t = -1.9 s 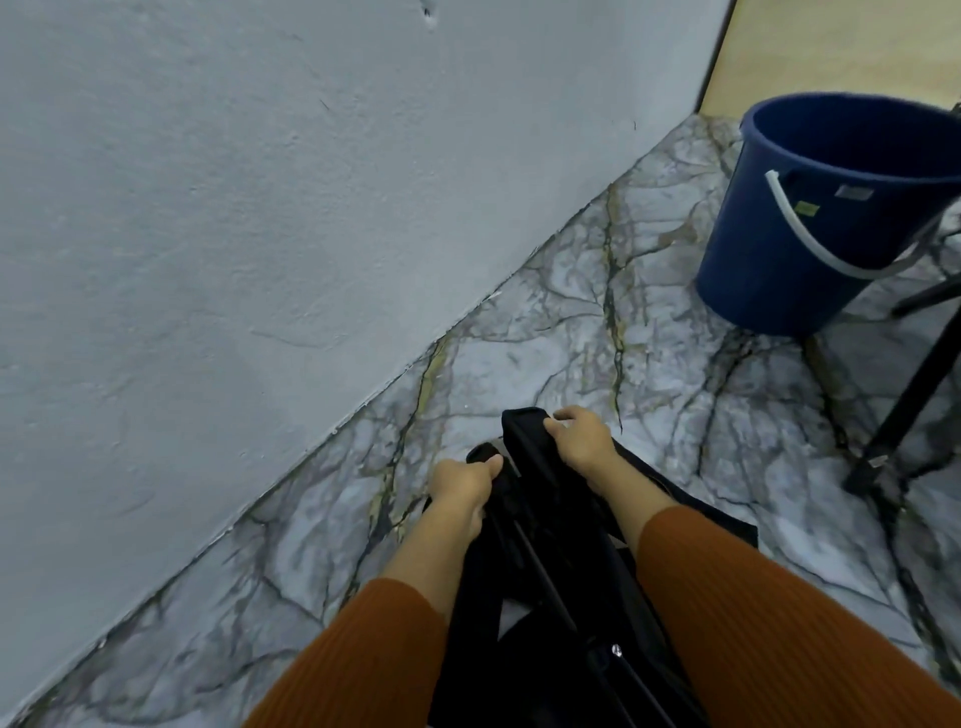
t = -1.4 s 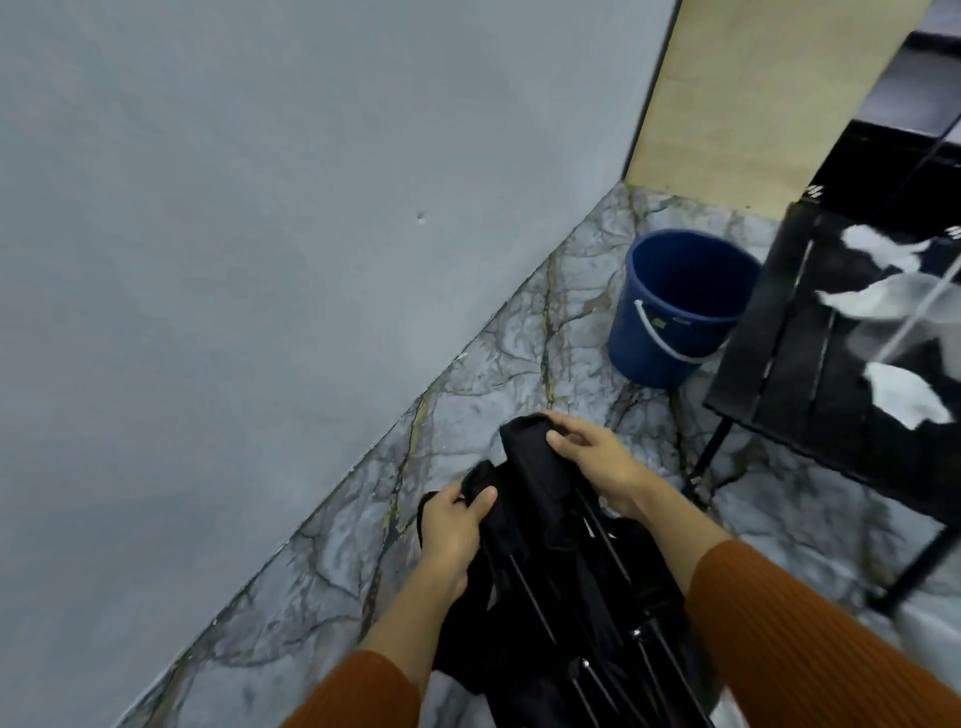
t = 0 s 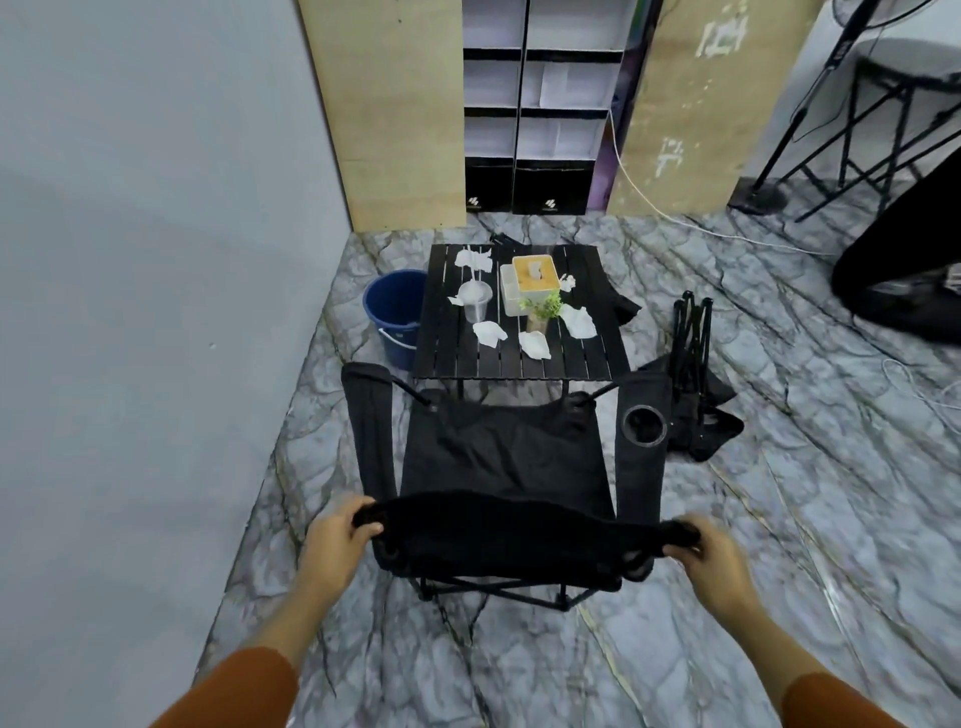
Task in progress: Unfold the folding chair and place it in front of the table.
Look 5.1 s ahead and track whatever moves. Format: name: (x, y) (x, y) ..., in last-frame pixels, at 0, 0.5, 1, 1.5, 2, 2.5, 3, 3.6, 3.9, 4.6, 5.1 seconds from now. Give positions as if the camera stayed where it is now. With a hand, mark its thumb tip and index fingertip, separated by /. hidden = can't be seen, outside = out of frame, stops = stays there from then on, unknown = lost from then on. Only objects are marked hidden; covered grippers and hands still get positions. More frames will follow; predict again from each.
left hand: (376, 522)/(378, 510) (414, 496)/(401, 483) (672, 503)/(663, 451) (859, 471)/(832, 424) outside/(937, 368) outside/(951, 281) outside outside/(956, 118) (921, 94)/(891, 84) (816, 95)/(790, 92) (871, 201)/(862, 215)
right hand: (671, 547)/(668, 535) (646, 536)/(663, 509) (716, 524)/(746, 487) (900, 485)/(930, 456) outside outside outside outside (951, 91)/(941, 75) (818, 84)/(794, 74) (846, 180)/(819, 182)

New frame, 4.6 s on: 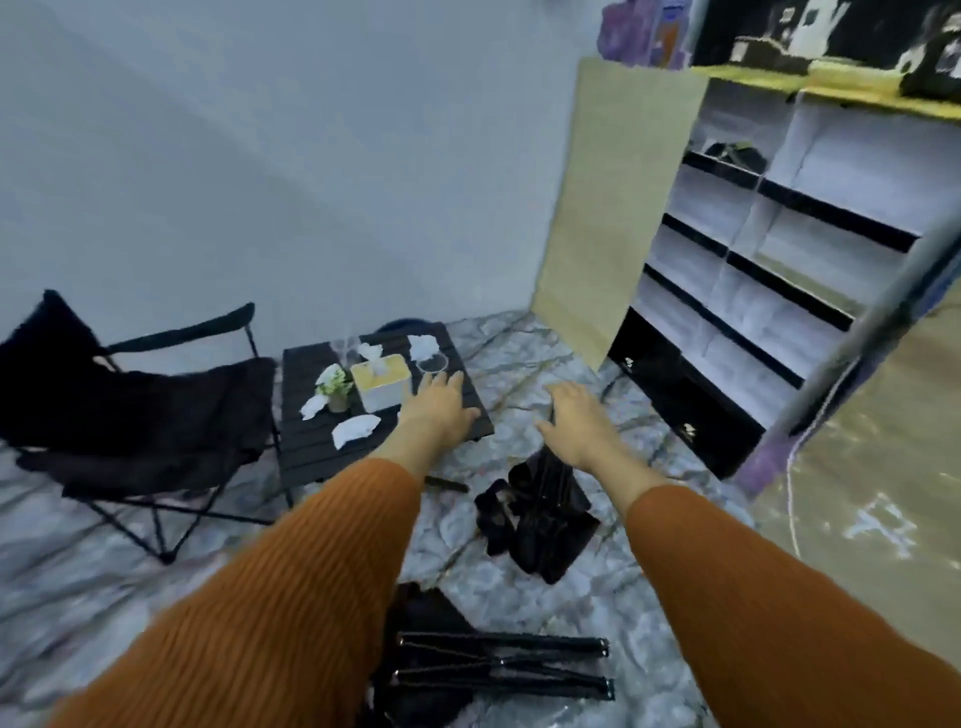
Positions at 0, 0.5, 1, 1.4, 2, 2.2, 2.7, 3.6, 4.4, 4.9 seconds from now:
black folding camping chair: (466, 660) (466, 660) (466, 660) (389, 672) (395, 669) (399, 654) (444, 591) (435, 590) (393, 580) (403, 600)
left hand: (477, 406)/(458, 371) (268, 515)/(231, 495) (296, 649)/(270, 643) (316, 665)/(294, 666) (326, 658)/(319, 659) (320, 647)/(313, 647) (364, 573)/(355, 567) outside/(276, 703) (182, 701)/(199, 675) outside/(216, 717)
right hand: (535, 417)/(549, 384) (338, 498)/(336, 465) (347, 597)/(344, 577) (339, 627)/(341, 609) (338, 628)/(343, 623) (334, 609)/(337, 606) (399, 541)/(401, 529) (574, 574)/(572, 568) (523, 560)/(509, 545) (542, 617)/(529, 615)

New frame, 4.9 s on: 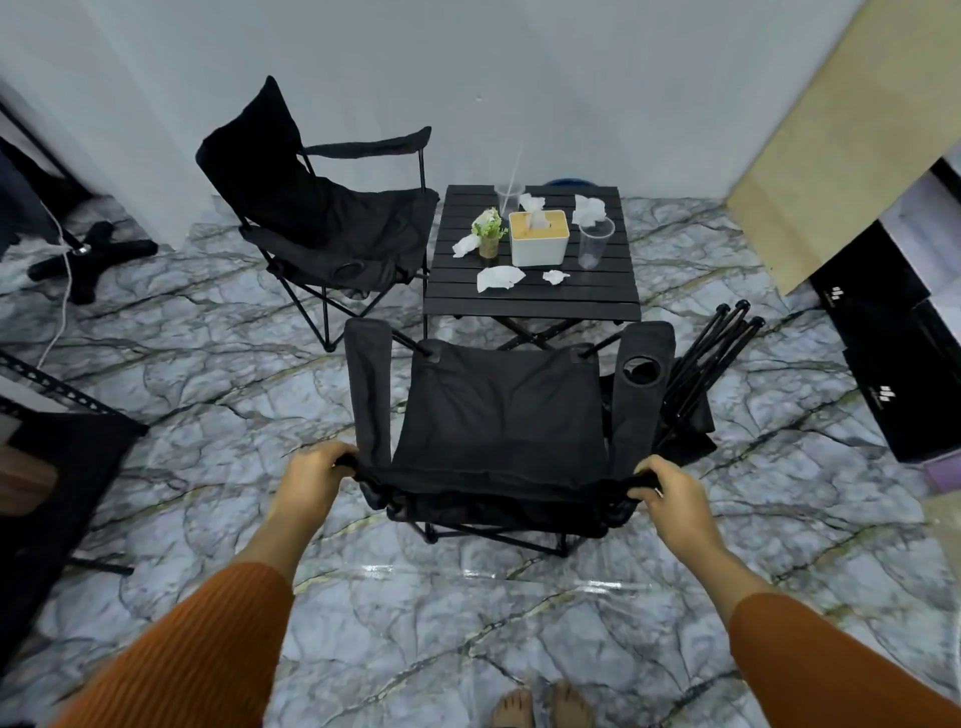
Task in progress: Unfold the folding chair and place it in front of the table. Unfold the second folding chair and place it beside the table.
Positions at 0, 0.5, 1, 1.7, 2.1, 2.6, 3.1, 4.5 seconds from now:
black folding camping chair: (503, 443) (503, 444) (480, 455) stops
left hand: (343, 471)/(355, 457) (377, 463)/(363, 453) (677, 438)/(659, 401) outside outside outside (940, 53)/(903, 37) (772, 321)/(759, 343)
right hand: (650, 493)/(638, 486) (633, 486)/(645, 466) (852, 515)/(881, 477) outside outside outside outside (743, 273)/(717, 279)

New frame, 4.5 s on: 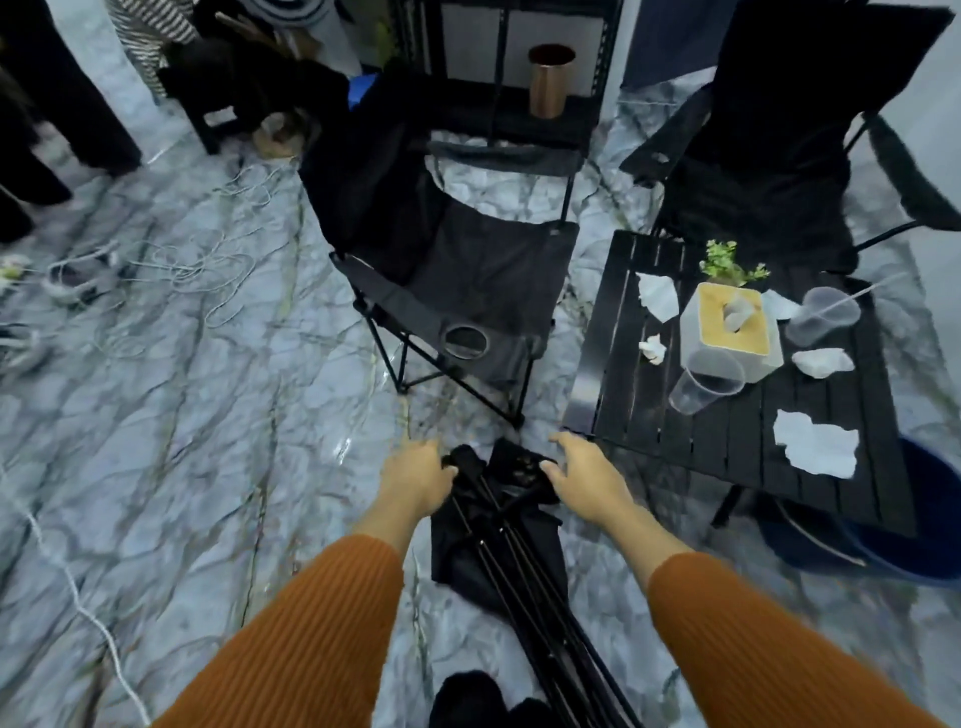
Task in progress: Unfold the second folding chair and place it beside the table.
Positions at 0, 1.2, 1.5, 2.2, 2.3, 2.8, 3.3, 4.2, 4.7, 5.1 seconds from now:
black folding camping chair: (514, 563) (499, 533) (509, 562) (692, 598) (695, 638) outside (701, 691) (717, 675) (711, 642) (707, 635)
left hand: (454, 467)/(436, 446) (445, 476)/(447, 474) (444, 498)/(433, 472) (507, 466)/(532, 429) (463, 513)/(492, 486) outside outside outside outside outside
right hand: (544, 459)/(552, 434) (470, 457)/(468, 439) (480, 480)/(473, 448) outside outside outside outside outside outside outside

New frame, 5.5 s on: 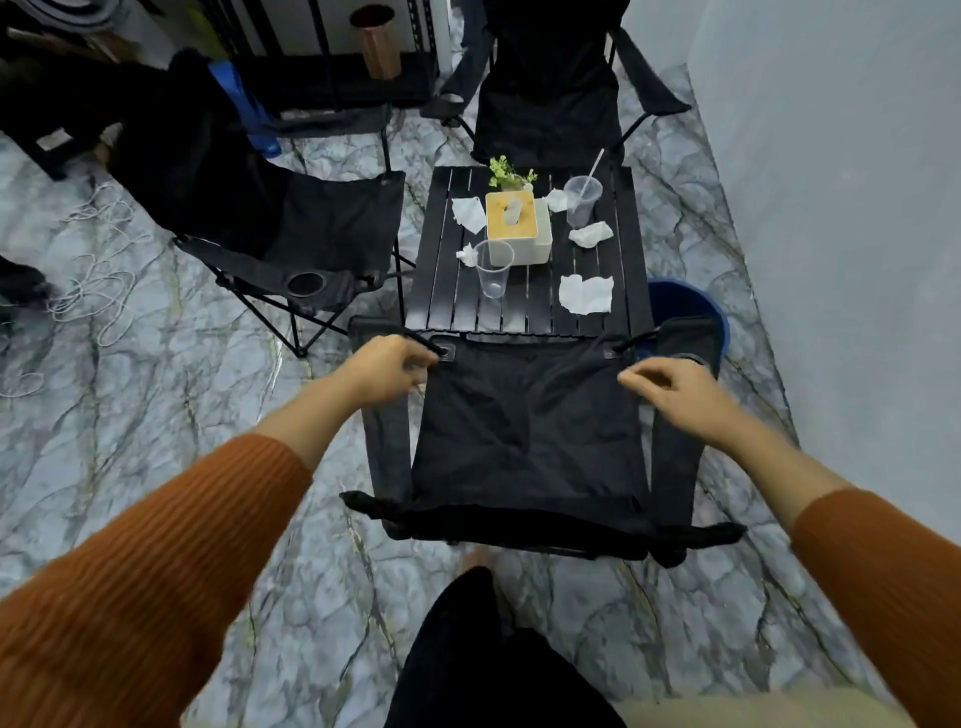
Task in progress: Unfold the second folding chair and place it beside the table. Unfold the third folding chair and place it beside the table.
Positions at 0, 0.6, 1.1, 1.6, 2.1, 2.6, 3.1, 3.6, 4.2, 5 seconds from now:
left hand: (416, 378)/(433, 360) (518, 408)/(503, 371) (504, 447)/(490, 413) (498, 400)/(489, 384) (413, 309)/(399, 309) (168, 380)/(151, 380) outside outside outside (135, 7)/outside
right hand: (619, 379)/(616, 387) (534, 397)/(547, 363) (542, 445)/(564, 418) (556, 403)/(563, 390) (501, 296)/(509, 275) (278, 347)/(291, 317) (68, 288)/(83, 247) (24, 144)/(38, 113) (68, 63)/(90, 44) (167, 31)/(195, 25)

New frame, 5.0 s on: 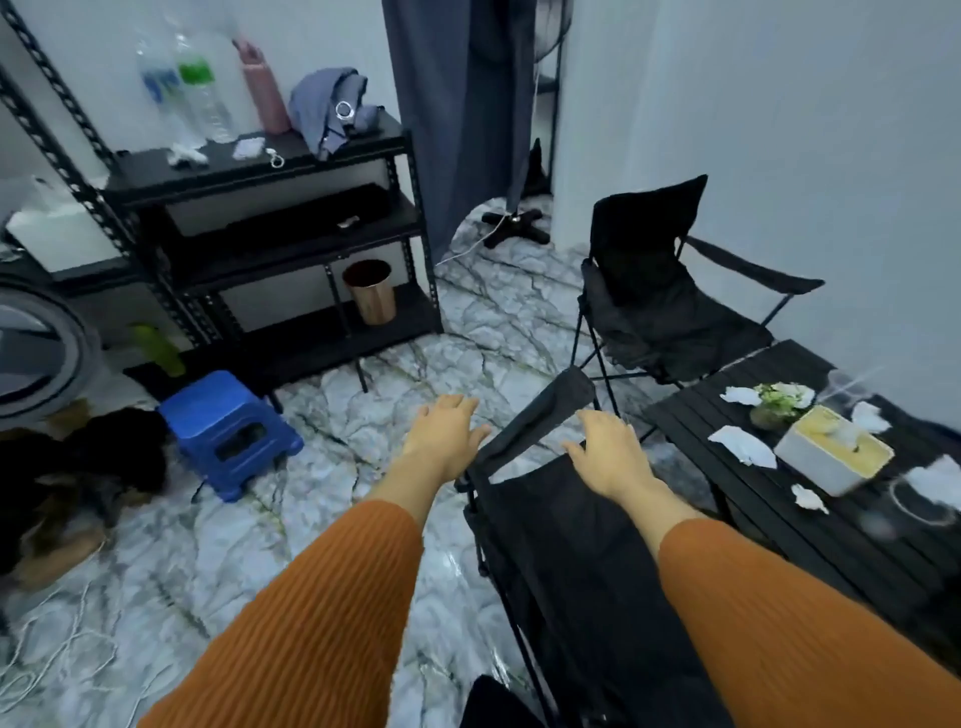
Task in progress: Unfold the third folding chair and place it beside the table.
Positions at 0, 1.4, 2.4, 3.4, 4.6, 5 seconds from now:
black folding camping chair: (586, 563) (595, 561) (637, 553) (635, 576) stops
left hand: (486, 423)/(472, 397) (470, 421)/(499, 434) (519, 427)/(532, 430) (559, 406)/(577, 410) (609, 544)/(627, 517) (627, 508)/(634, 503)
right hand: (567, 439)/(579, 411) outside/(641, 724) outside/(715, 704) (718, 588)/(718, 619) (626, 571)/(666, 578) (621, 549)/(645, 559)

